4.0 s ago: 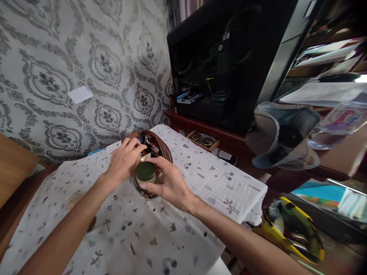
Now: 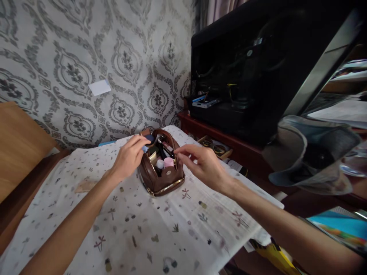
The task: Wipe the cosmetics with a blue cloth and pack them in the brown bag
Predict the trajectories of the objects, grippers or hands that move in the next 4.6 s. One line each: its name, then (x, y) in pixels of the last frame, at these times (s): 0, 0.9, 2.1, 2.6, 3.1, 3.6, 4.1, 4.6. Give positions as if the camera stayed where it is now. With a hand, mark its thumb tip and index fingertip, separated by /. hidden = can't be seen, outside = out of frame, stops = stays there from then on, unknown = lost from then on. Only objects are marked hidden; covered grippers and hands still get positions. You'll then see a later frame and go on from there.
blue cloth: (145, 149) (127, 213) stops
left hand: (139, 147)/(151, 144) (125, 200)/(133, 203) (126, 201)/(132, 205) stops
right hand: (178, 153)/(173, 155) (160, 146)/(158, 147) (162, 150)/(159, 148) (165, 154)/(159, 158) (160, 154)/(159, 153) (158, 145)/(155, 145) (157, 145)/(152, 135) (159, 146)/(155, 142)

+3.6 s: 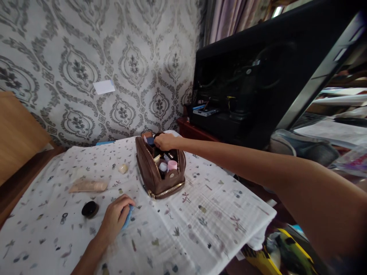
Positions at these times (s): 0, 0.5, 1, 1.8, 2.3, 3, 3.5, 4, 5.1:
blue cloth: (128, 216) (128, 216) (128, 217) (97, 207) (80, 209) (106, 212) (113, 221) hidden (116, 220)
small black-lidded jar: (90, 210) (90, 210) (90, 210) (90, 210) (90, 210) (114, 207) (118, 212) (121, 207) (123, 201)
left hand: (129, 203)/(134, 209) (129, 204)/(134, 209) (128, 204)/(134, 209) (91, 190)/(99, 188) (76, 192)/(83, 191) (115, 207)/(119, 196) (112, 208)/(120, 198) (114, 207)/(117, 201) (119, 204)/(118, 195)
right hand: (162, 148)/(158, 148) (159, 148)/(155, 138) (162, 149)/(158, 145) (155, 147)/(167, 153) (122, 208)/(118, 207) (118, 205)/(116, 214) (120, 206)/(121, 210) (117, 215)/(125, 204) (118, 213)/(126, 196)

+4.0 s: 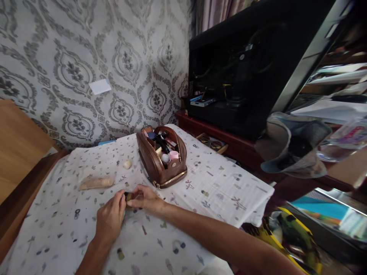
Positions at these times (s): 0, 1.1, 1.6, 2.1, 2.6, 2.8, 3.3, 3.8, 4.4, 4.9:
blue cloth: hidden (126, 210) (124, 212) (112, 213) (110, 213) (113, 216) (119, 220) (128, 220) stops
left hand: (123, 198)/(125, 193) (128, 195)/(126, 188) (132, 200)/(127, 188) (132, 201)/(125, 188) (135, 207)/(126, 188) (137, 208)/(125, 186) (119, 196)/(128, 191) (125, 193)/(130, 197) (128, 194)/(125, 211) (131, 195)/(131, 191)
right hand: (127, 204)/(133, 195) (128, 202)/(133, 188) (128, 197)/(131, 189) (124, 203)/(128, 195) (126, 200)/(128, 196) (125, 202)/(128, 192) (122, 209)/(124, 193) (122, 209)/(125, 194) (127, 207)/(127, 190) (130, 206)/(128, 189)

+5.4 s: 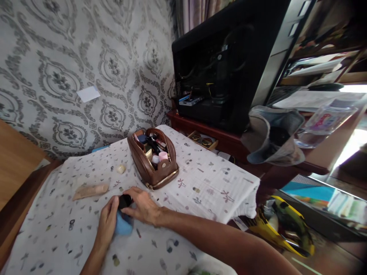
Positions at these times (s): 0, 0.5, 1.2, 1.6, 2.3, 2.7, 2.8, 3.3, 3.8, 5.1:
blue cloth: (123, 224) (117, 214) (132, 159) (136, 155) (139, 149) (126, 154) (119, 162) (132, 184) stops
small black-lidded jar: (125, 202) (126, 202) (126, 202) (126, 203) (126, 202) (129, 191) (132, 190) (147, 167) (160, 151) hidden
left hand: (119, 197)/(124, 202) (122, 189)/(122, 191) (145, 141)/(144, 142) (151, 146)/(155, 148) (147, 140)/(147, 138) (136, 132)/(133, 136) (135, 138)/(128, 143) (149, 139)/(149, 140) (153, 139)/(150, 137) (142, 129)/(144, 125)
right hand: (120, 212)/(121, 196) (122, 211)/(121, 198) (122, 213)/(123, 202) (122, 213)/(122, 201) (122, 212)/(123, 200) (125, 201)/(124, 185) (128, 200)/(126, 184) (144, 175)/(143, 160) (156, 157)/(156, 145) (158, 150)/(156, 148)

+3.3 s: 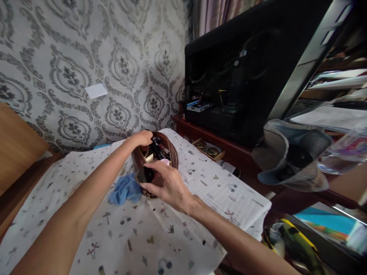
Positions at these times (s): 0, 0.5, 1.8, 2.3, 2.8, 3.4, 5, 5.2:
small black-lidded jar: (146, 175) (161, 159) hidden hidden hidden hidden hidden hidden
left hand: (151, 143)/(151, 144) (155, 143)/(152, 141) (146, 131)/(148, 127) (145, 132)/(148, 128) unknown
right hand: (141, 184)/(141, 167) (157, 165)/(158, 152) (160, 156)/(158, 153) (157, 159)/(154, 155) (156, 143)/(155, 138) (161, 142)/(159, 133) stops

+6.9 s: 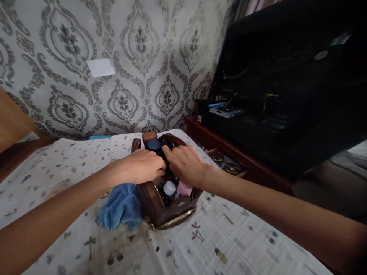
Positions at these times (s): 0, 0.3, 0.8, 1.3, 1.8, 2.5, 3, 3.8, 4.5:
beige makeup sponge: (116, 175) (116, 175) (116, 175) (116, 175) (116, 175) (116, 175) (116, 175) (113, 194) (116, 227)
left hand: (161, 170)/(157, 177) (162, 170)/(157, 176) (160, 171)/(157, 177) (158, 170)/(155, 178) (160, 170)/(162, 172) (164, 166)/(167, 171) (109, 173)/(115, 165) (111, 198)/(108, 189) (107, 236)/(118, 221)
right hand: (173, 161)/(167, 155) (168, 160)/(166, 156) (173, 173)/(171, 163) (174, 164)/(167, 158) (177, 154)/(176, 160) (186, 188)/(183, 192) (176, 253)/(164, 244) (110, 224)/(115, 206) (100, 252)/(118, 210)

